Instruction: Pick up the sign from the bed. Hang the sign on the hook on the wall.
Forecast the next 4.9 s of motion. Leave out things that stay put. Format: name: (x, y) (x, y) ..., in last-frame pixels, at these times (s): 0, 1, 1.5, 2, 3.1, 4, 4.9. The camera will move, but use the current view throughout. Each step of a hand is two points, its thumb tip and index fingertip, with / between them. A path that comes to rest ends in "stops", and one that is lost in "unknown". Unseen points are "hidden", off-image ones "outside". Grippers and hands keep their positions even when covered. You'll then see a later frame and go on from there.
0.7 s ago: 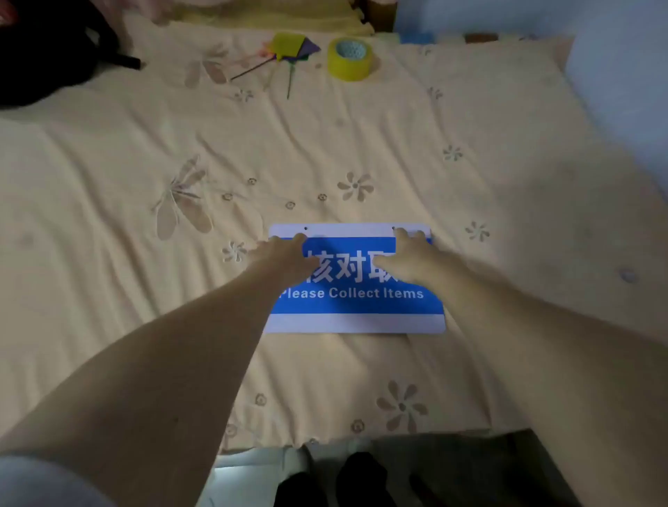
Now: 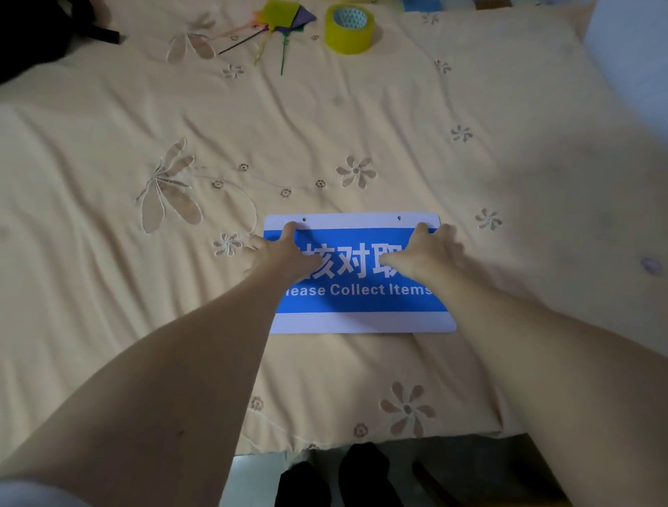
blue and white "Please Collect Items" sign: (353, 270) outside hidden hidden hidden hidden hidden
left hand: (322, 257)/(303, 233) outside unknown

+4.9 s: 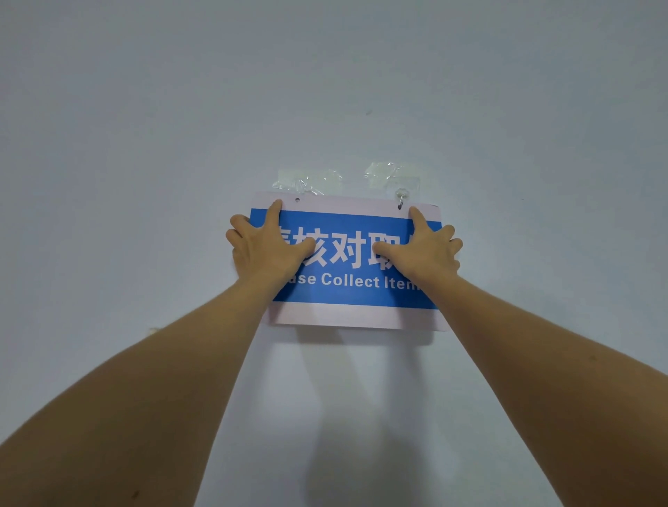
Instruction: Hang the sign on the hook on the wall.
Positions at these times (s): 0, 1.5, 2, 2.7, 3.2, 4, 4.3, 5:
blue and white "Please Collect Items" sign: (347, 259) (350, 258) (352, 254) (353, 247) (352, 252) (348, 271) (344, 275) (357, 262)
left hand: (312, 236)/(273, 200) (313, 233)/(277, 199) (316, 230)/(281, 196) (311, 215)/(279, 193) (302, 220)/(275, 198) (304, 241)/(278, 210) (307, 244)/(277, 211) (309, 234)/(274, 212)
right hand: (376, 240)/(412, 209) (379, 240)/(416, 210) (384, 237)/(419, 207) (385, 227)/(414, 205) (384, 228)/(417, 202) (380, 257)/(413, 221) (385, 256)/(416, 223) (404, 234)/(424, 200)

